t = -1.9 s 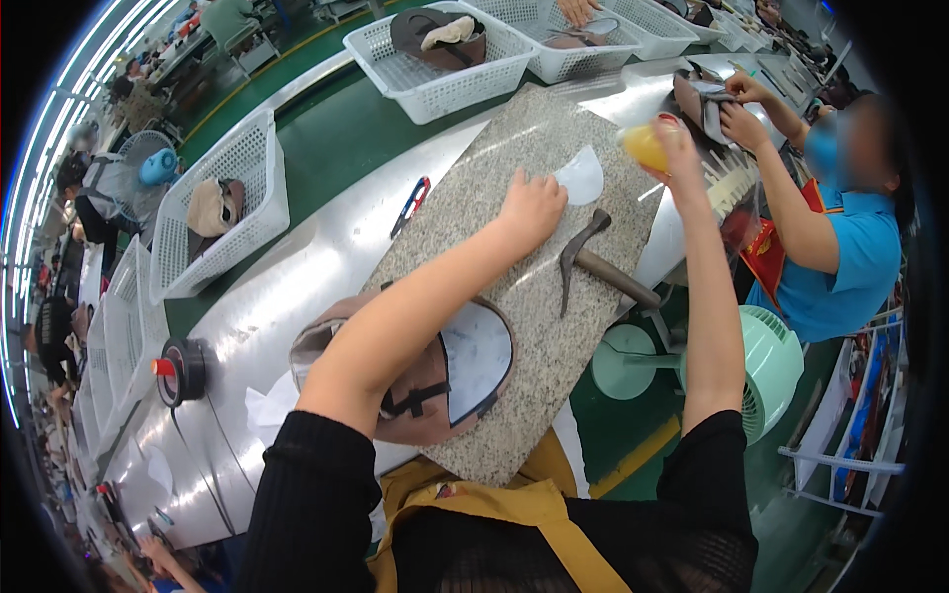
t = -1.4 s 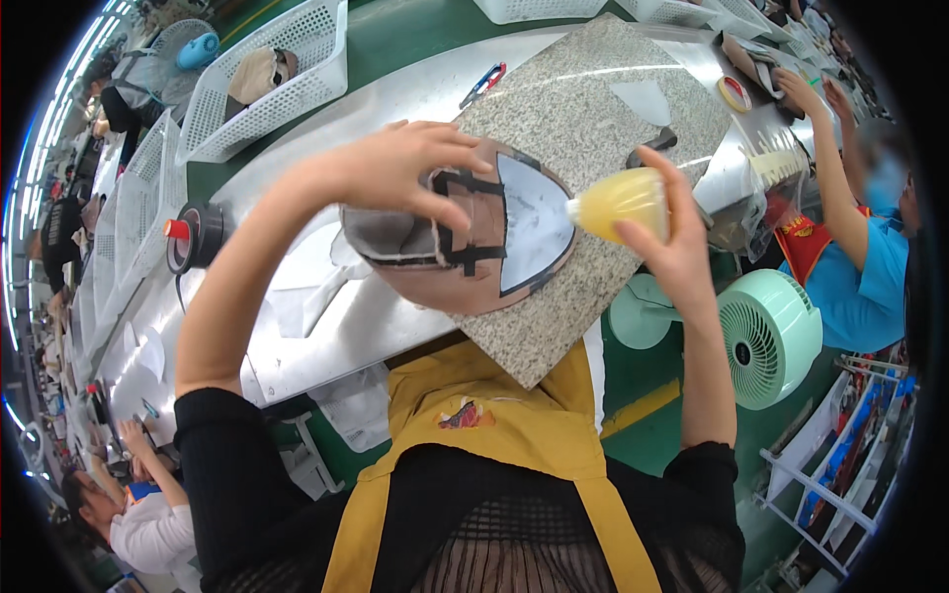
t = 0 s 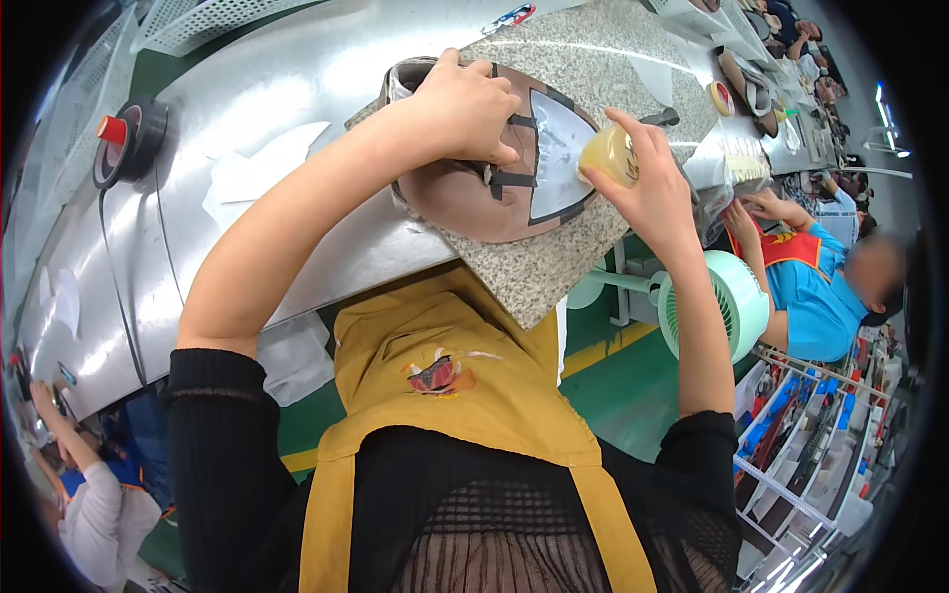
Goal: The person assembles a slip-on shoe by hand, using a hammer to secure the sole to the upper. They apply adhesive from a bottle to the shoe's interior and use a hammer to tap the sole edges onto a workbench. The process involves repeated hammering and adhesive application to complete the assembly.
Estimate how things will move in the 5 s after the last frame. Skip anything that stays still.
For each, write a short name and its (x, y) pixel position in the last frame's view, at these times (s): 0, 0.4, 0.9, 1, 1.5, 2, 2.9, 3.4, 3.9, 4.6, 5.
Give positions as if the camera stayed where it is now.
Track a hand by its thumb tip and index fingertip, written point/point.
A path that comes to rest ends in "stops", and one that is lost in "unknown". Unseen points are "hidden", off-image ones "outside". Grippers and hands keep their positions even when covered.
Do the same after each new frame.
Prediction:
yellow glue bottle: (608, 156) (583, 89) (587, 194) (600, 135) (594, 134) (595, 96) (587, 129) (608, 154) (629, 191) (594, 166) (591, 174)
brown shoe upper with black straps: (497, 156) (498, 153) (496, 152) (499, 151) (497, 152) (497, 152) (493, 151) (493, 154) (408, 81) (411, 60) (199, 128)
left hand: (501, 157)/(492, 109) (502, 157)/(491, 112) (505, 159)/(493, 111) (505, 158)/(494, 110) (503, 158)/(497, 108) (501, 157)/(493, 111) (501, 158)/(493, 110) (506, 158)/(497, 112) (411, 32)/outside (317, 111)/(316, 51) (188, 176)/(179, 148)
right hand: (584, 171)/(606, 113) (567, 106)/(582, 52) (575, 199)/(590, 130) (576, 154)/(598, 89) (579, 144)/(596, 82) (579, 109)/(594, 56) (566, 139)/(591, 81) (594, 164)/(608, 107) (643, 188)/(645, 143) (624, 156)/(585, 130) (624, 160)/(575, 132)

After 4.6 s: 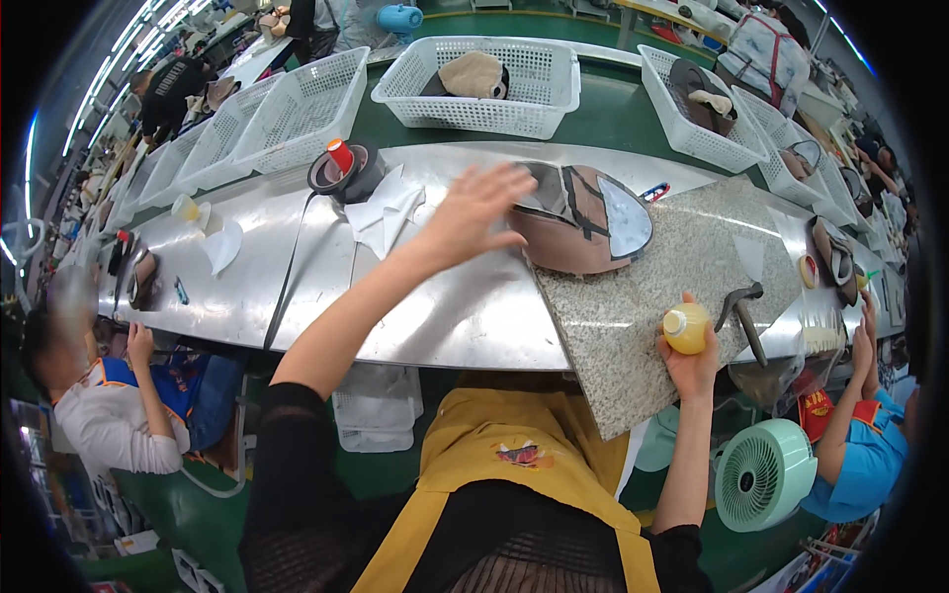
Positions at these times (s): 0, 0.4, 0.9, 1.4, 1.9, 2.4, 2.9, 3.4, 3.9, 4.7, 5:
yellow glue bottle: (687, 326) (682, 332) (684, 337) (677, 340) (693, 325) (700, 323) (695, 325) (724, 352) (688, 316) (675, 337) (665, 379)
brown shoe upper with black straps: (581, 218) (432, 207) (419, 209) stops
brown shoe upper with black straps: (469, 79) (469, 79) (467, 74) (478, 61) (561, 140) (590, 272) (608, 274) (628, 326) stops
left hand: (507, 229)/(519, 185) (399, 227)/(399, 203) (501, 90)/(482, 84) (464, 55)/(458, 52) (494, 90)/(517, 84) (522, 303)/(528, 278) (556, 309)/(593, 301) (630, 369)/(640, 318) (620, 348)/(627, 311) stops
right hand: (709, 319)/(686, 295) (708, 323)/(678, 296) (710, 332)/(677, 304) (704, 336)/(669, 308) (723, 321)/(686, 296) (729, 322)/(695, 294) (729, 322)/(693, 302) (751, 345)/(734, 324) (672, 321)/(702, 282) (657, 345)/(679, 299) (661, 377)/(678, 330)

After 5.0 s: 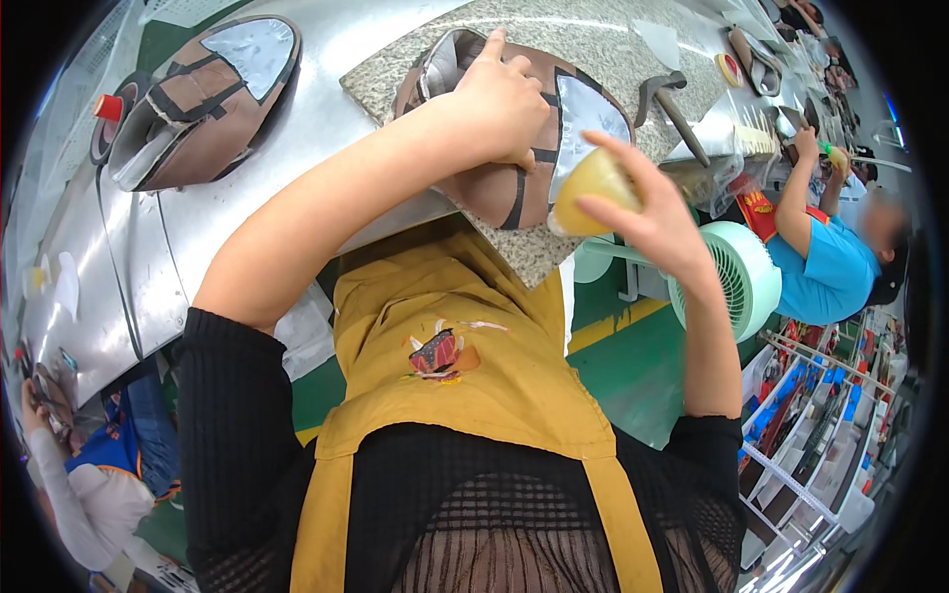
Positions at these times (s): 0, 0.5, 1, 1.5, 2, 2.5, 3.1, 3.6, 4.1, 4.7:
yellow glue bottle: (593, 194) (586, 55) (639, 111) (579, 186) (604, 102) (617, 156) (606, 153) (610, 135) (604, 132) (620, 176)
right hand: (588, 193)/(594, 127) (567, 65)/(581, 14) (622, 118)/(637, 67) (570, 195)/(593, 125) (584, 112)/(607, 56) (605, 162)/(617, 103) (600, 148)/(596, 89) (599, 141)/(599, 89) (590, 126)/(602, 70) (594, 182)/(617, 122)

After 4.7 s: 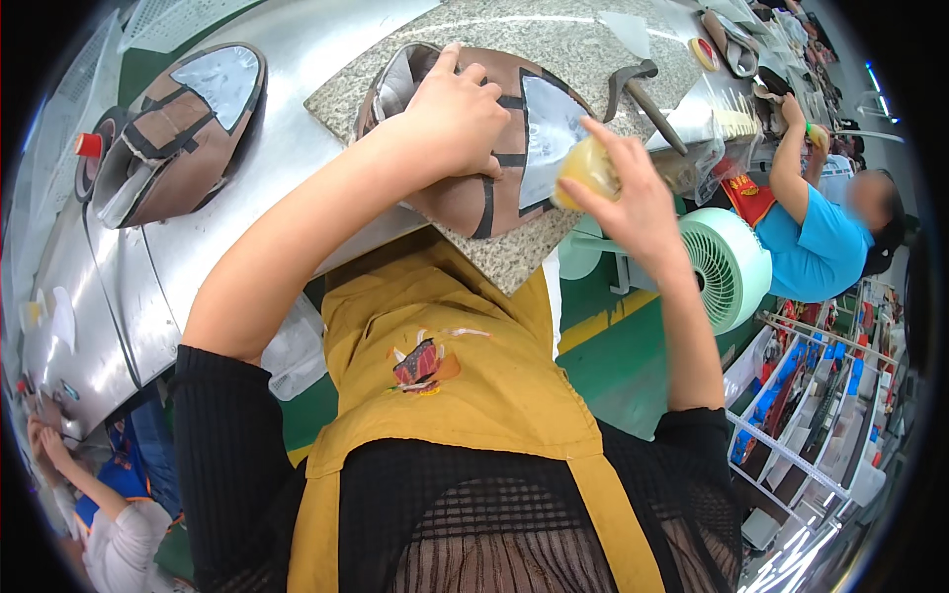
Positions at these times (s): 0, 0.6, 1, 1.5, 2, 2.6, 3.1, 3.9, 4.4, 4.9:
yellow glue bottle: (587, 175) (667, 31) (646, 26) (659, 27) stops
brown shoe upper with black straps: (479, 142) (479, 139) (482, 142) (496, 134) (451, 84) (418, 75) (422, 92) (428, 123) (485, 165) (500, 218)
left hand: (484, 170)/(479, 123) (481, 177)/(481, 126) (483, 178)/(486, 124) (382, 167)/(393, 136) (374, 58)/(388, 34) (285, 56)/(330, 29) (272, 73)/(329, 48) (298, 178)/(322, 93) (297, 158)/(364, 131) (374, 170)/(379, 143)
right hand: (565, 182)/(585, 118) (649, 25)/(677, 7) (629, 21)/outside (634, 114)/(633, 100) (605, 159)/(596, 128) (613, 175)/(599, 165) (494, 199)/(507, 120) (540, 137)/(543, 87) (624, 156)/(630, 117) (536, 153)/(538, 117)

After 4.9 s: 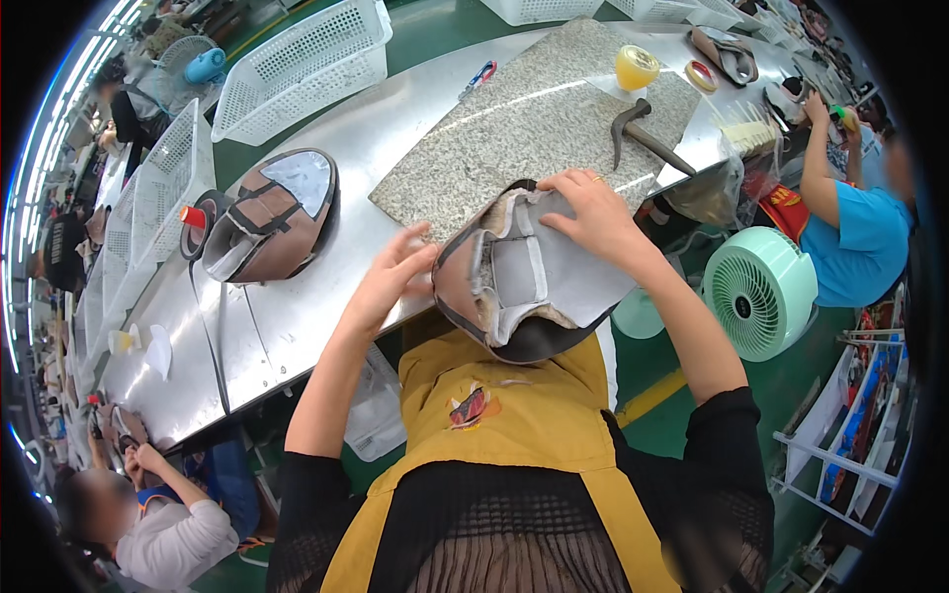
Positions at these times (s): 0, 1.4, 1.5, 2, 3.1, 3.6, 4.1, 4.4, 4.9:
brown shoe upper with black straps: (529, 274) (528, 277) (528, 277) (536, 280) (610, 365) (584, 382) (594, 376) (578, 380) (544, 351)
left hand: (421, 246)/(425, 225) (529, 185)/(521, 183) (527, 183)/(520, 183) (424, 239)/(446, 254) (570, 379)/(573, 348) (574, 390)/(569, 374) (588, 385)/(589, 362) (571, 376)/(572, 356) (538, 326)/(535, 313)
right hand: (549, 215)/(545, 184) (543, 212)/(552, 206) (543, 210)/(551, 204) (551, 206)/(556, 200) (613, 356)/(623, 344) (625, 372)/(615, 357) (623, 358)/(625, 349) (611, 352)/(613, 345) (573, 313)/(578, 310)

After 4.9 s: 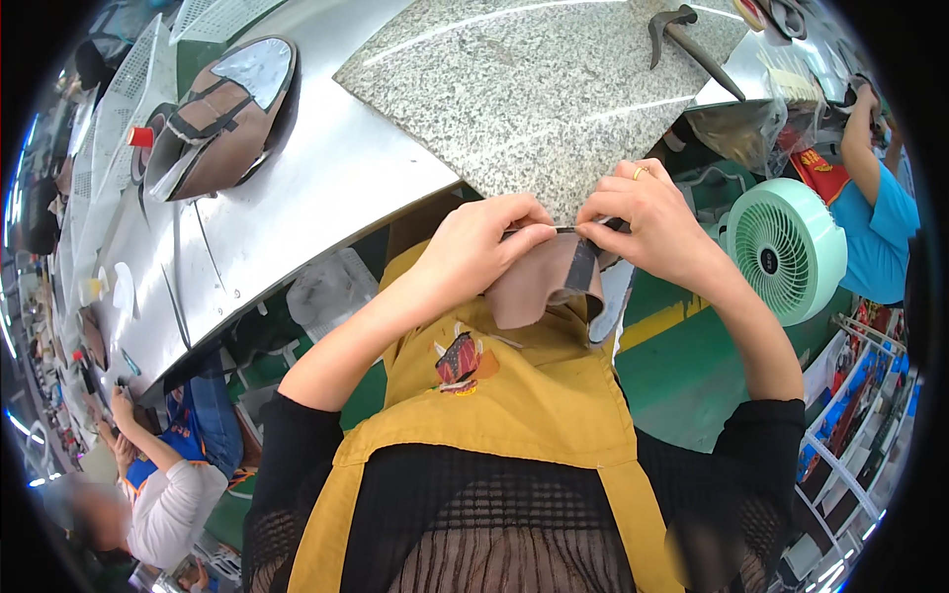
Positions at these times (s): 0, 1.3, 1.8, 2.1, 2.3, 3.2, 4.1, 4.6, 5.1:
brown shoe upper with black straps: (552, 274) (568, 255) (557, 263) (556, 265) (558, 267) (559, 260) (554, 256) (554, 258) (546, 258)
cobbler's hammer: hidden (665, 39) (686, 224) (679, 235) (658, 262) (667, 255) (638, 254) (626, 252) (615, 255)
left hand: (548, 242)/(544, 226) (550, 233)/(578, 218) (540, 235)/(560, 225) (542, 238)/(560, 228) (541, 237)/(560, 227) (533, 227)/(558, 216) (518, 219)/(539, 210) (516, 221)/(534, 215) (504, 220)/(527, 214)
right hand: (592, 231)/(599, 229) (673, 49)/(674, 48) (665, 242)/(654, 211) (652, 269)/(637, 212) (642, 282)/(628, 228) (630, 277)/(620, 229) (620, 271)/(605, 225) (616, 275)/(595, 218) (602, 252)/(588, 223)

